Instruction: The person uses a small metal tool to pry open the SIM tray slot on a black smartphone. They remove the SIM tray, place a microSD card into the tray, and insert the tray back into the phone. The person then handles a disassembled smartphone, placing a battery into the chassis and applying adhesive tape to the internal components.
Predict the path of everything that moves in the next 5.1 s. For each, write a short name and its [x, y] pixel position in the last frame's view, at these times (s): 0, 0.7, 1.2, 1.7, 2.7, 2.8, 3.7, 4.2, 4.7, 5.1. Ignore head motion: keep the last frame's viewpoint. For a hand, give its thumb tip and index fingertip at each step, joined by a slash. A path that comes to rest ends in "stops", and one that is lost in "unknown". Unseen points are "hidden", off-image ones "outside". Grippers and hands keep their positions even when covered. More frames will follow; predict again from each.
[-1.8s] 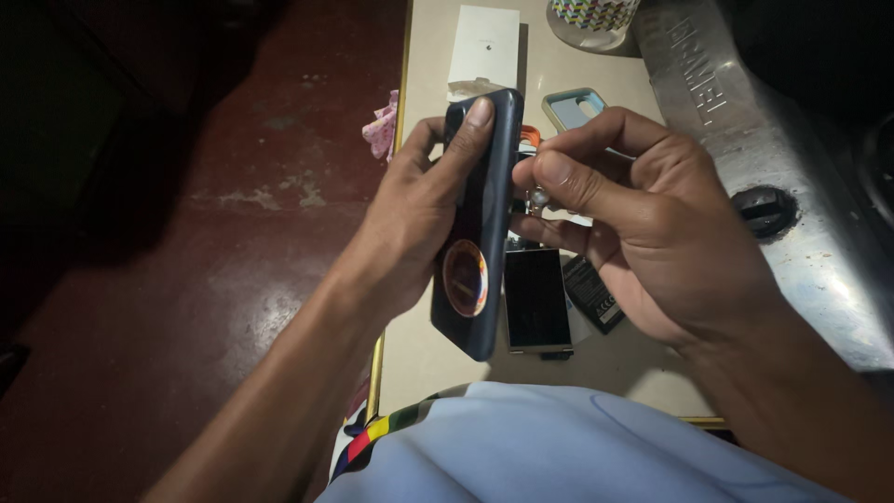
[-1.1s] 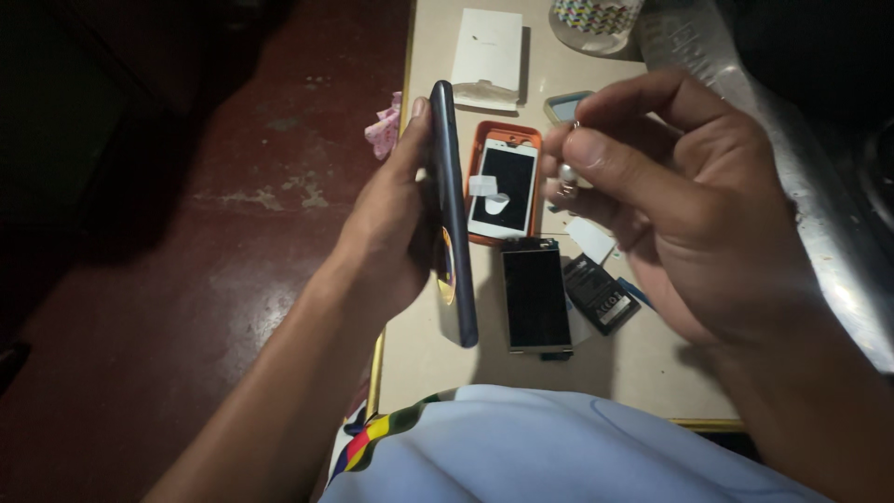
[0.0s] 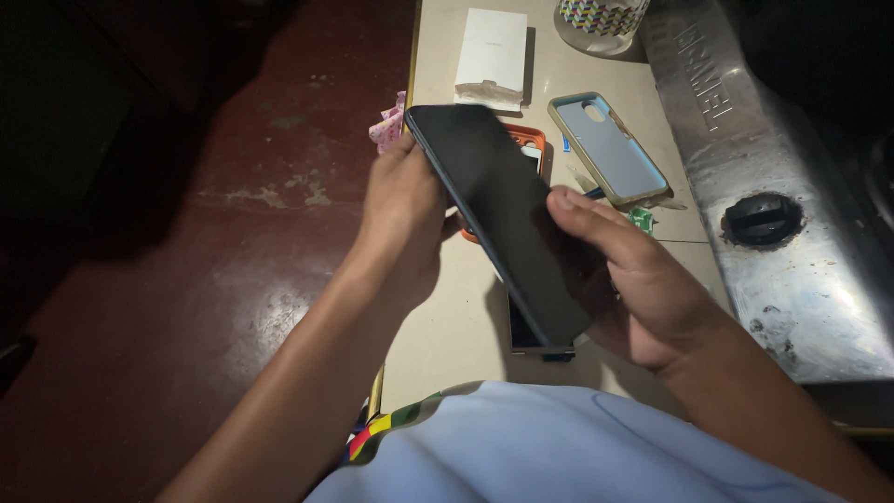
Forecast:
black smartphone: [511, 224] [526, 196] [544, 197] [526, 206] [456, 216] [478, 222] [504, 208] [493, 212] [481, 211] [483, 213]
metal pin tool with pearl bead: hidden hidden hidden hidden [726, 186] [642, 140] [557, 138] [545, 159] [535, 177] [541, 182]
left hand: [446, 132]/[472, 137] [439, 134]/[436, 151] [447, 119]/[454, 134] [442, 132]/[466, 155] [437, 112]/[499, 175] [467, 111]/[516, 180] [491, 86]/[527, 173] [488, 98]/[488, 157] [486, 107]/[478, 135] [496, 113]/[477, 140]
right hand: [565, 205]/[520, 219] [574, 190]/[560, 194] [592, 186]/[572, 189] [571, 195]/[552, 205] [677, 173]/[684, 171] [659, 110]/[658, 115] [557, 102]/[574, 114] [540, 136]/[546, 139] [549, 145]/[544, 156] [558, 148]/[548, 159]

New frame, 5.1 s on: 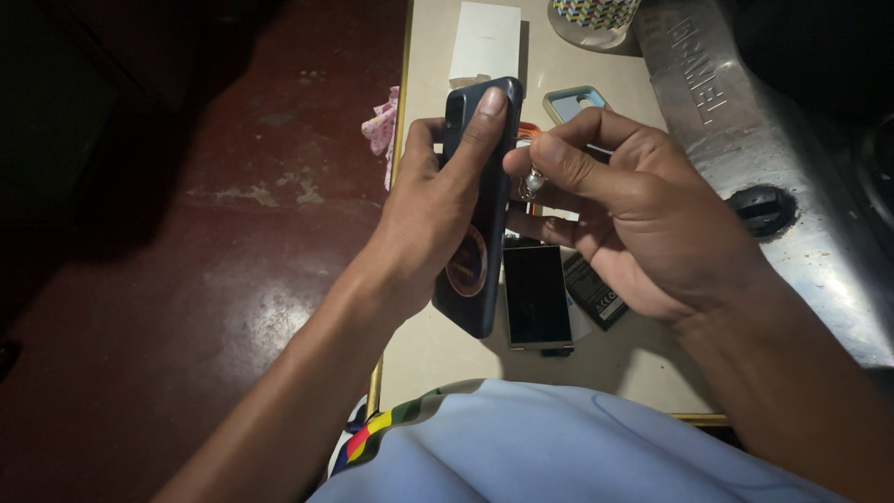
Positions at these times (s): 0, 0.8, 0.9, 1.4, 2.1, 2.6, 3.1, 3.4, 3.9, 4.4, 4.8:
black smartphone: [478, 210] [468, 211] [441, 206] [471, 211] [528, 196] [532, 192] [515, 191] [505, 196] [496, 213] [494, 229] [510, 226]
metal pin tool with pearl bead: [535, 177] [550, 177] [567, 155] [573, 136] [581, 106] [593, 108] [574, 144] [564, 163] [580, 147] [578, 142] [546, 128]
left hand: [490, 108]/[472, 138] [453, 119]/[449, 158] [414, 98]/[477, 146] [408, 68]/[529, 134] [483, 36]/[561, 132] [511, 20]/[578, 122] [524, 45]/[537, 133] [526, 96]/[475, 128] [463, 69]/[519, 150] [473, 99]/[532, 162] [484, 85]/[548, 161]
right hand: [552, 143]/[542, 154] [554, 138]/[552, 149] [589, 128]/[590, 134] [618, 175]/[615, 164] [599, 47]/[592, 43] [604, 42]/[603, 43] [556, 91]/[552, 82] [556, 116]/[552, 110] [589, 106]/[565, 106] [592, 117]/[560, 101] [559, 130]/[550, 133]

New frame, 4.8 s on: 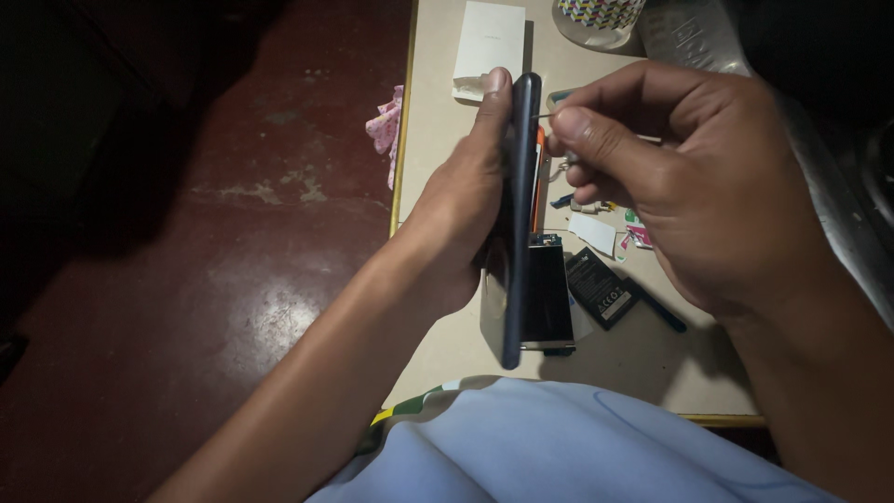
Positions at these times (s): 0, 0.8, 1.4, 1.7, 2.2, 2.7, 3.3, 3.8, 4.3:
black smartphone: [517, 221] [515, 220] [512, 220] [518, 220] [526, 221] [516, 220] [517, 219] [511, 222] [496, 215]
metal pin tool with pearl bead: [556, 120] [583, 161] [591, 159] [588, 165] [587, 172] [583, 170] [585, 171] [584, 169] [602, 163]
left hand: [493, 76]/[556, 156] [511, 73]/[560, 172] [511, 84]/[513, 151] [523, 79]/[515, 153] [534, 76]/[536, 162] [527, 73]/[541, 164] [529, 82]/[514, 151] [513, 90]/[509, 162] [445, 78]/[546, 137]
right hand: [570, 122]/[560, 126] [573, 119]/[568, 130] [598, 117]/[582, 124] [582, 125]/[574, 132] [585, 123]/[569, 138] [574, 133]/[565, 142] [579, 133]/[570, 142] [597, 121]/[572, 135] [592, 124]/[582, 127]

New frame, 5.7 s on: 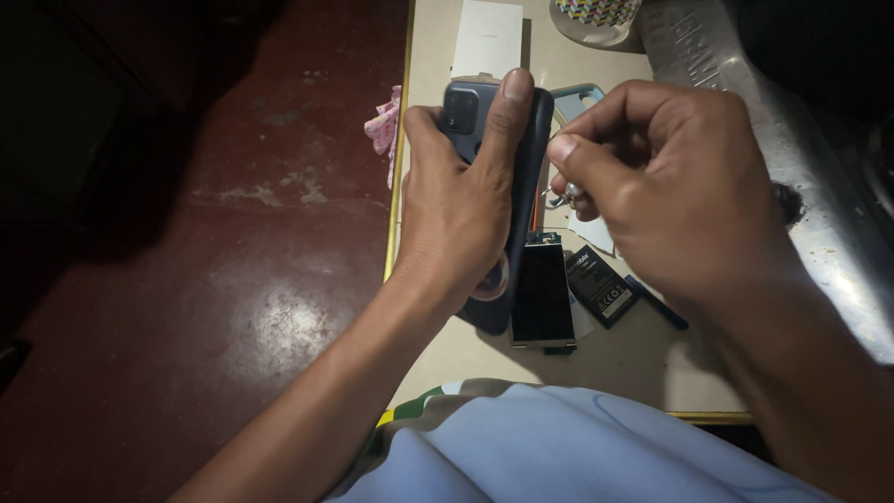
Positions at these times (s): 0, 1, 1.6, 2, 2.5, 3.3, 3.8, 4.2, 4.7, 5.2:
black smartphone: [511, 207] [485, 222] [510, 210] [494, 183] [491, 69] [465, 146] [459, 149] [471, 145] stops
metal pin tool with pearl bead: [571, 189] [589, 170] [638, 128] [582, 188] [561, 160] [599, 150] [571, 202] [568, 219] [564, 241] [564, 218]
left hand: [524, 91]/[474, 140] [444, 84]/[505, 184] [523, 182]/[549, 168] [475, 150]/[548, 167] [321, 21]/[507, 47] [459, 112]/[476, 111] [470, 80]/[494, 136] [498, 87]/[513, 130] [511, 112]/[503, 133] [474, 75]/[490, 160]
right hand: [558, 147]/[558, 161] [600, 125]/[580, 113] [653, 94]/[635, 102] [603, 159]/[594, 169] [589, 126]/[569, 137] [625, 108]/[614, 116] [582, 160]/[561, 170] [567, 175]/[547, 184] [559, 192]/[543, 207] [570, 175]/[548, 186]

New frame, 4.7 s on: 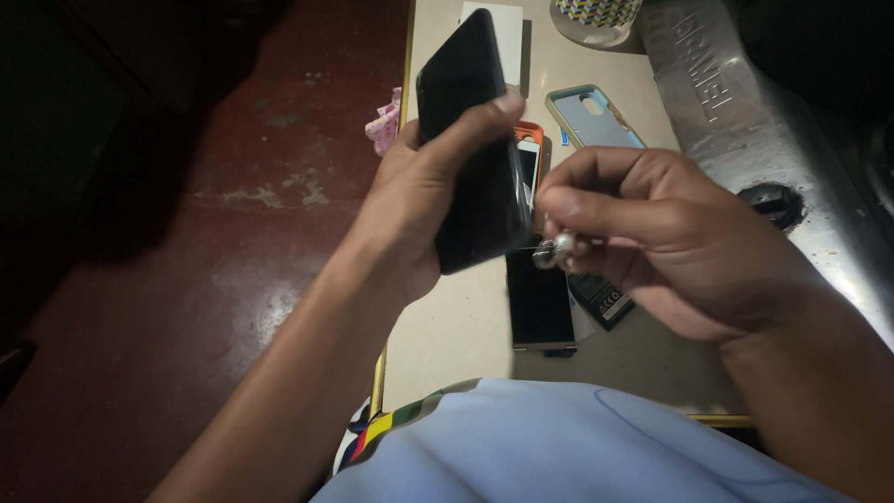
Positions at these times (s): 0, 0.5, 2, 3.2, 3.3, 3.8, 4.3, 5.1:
black smartphone: [472, 148] [469, 149] [481, 161] [484, 142] [485, 139] [485, 144] [478, 151] [484, 161]
metal pin tool with pearl bead: [563, 242] [563, 219] [590, 168] [567, 164] [562, 164] [556, 169] [570, 194] [544, 178]
left hand: [509, 114]/[501, 136] [472, 78]/[489, 162] [488, 144]/[472, 117] [510, 169]/[504, 112] [506, 167]/[502, 119] [508, 157]/[500, 110] [495, 180]/[466, 110] [506, 182]/[496, 130]
right hand: [558, 193]/[542, 209] [568, 176]/[547, 187] [632, 156]/[614, 127] [593, 139]/[591, 126] [584, 138]/[586, 124] [571, 144]/[583, 136] [586, 206]/[583, 197] [557, 182]/[554, 173]

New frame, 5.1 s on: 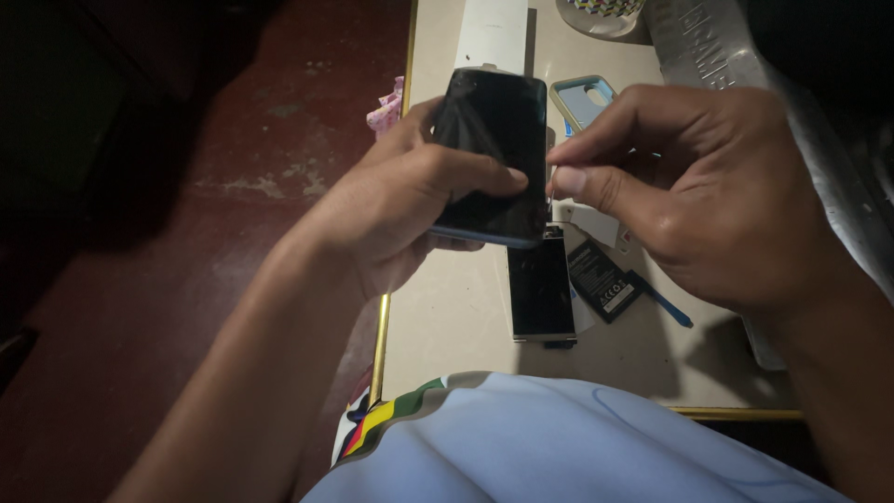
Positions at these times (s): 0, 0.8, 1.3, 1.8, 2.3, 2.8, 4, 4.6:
black smartphone: [490, 156] [467, 138] [470, 137] [482, 143] [488, 150] [453, 139] [481, 179] [476, 179]
metal pin tool with pearl bead: [552, 175] [555, 268] hidden hidden hidden hidden hidden hidden
black SIM tray: hidden hidden hidden [538, 215] [541, 219] [552, 195] [530, 203] [519, 217]
left hand: [513, 178]/[502, 125] [487, 159]/[476, 105] [487, 162]/[475, 105] [500, 180]/[465, 84] [500, 188]/[473, 101] [470, 167]/[432, 85] [509, 182]/[497, 203] [507, 185]/[494, 208]
right hand: [565, 179]/[562, 170] [550, 262]/[544, 251] [580, 239]/[578, 228] [559, 196]/[550, 225] [558, 213]/[559, 235] [593, 194]/[586, 218] [552, 205]/[544, 226] [557, 216]/[542, 224]

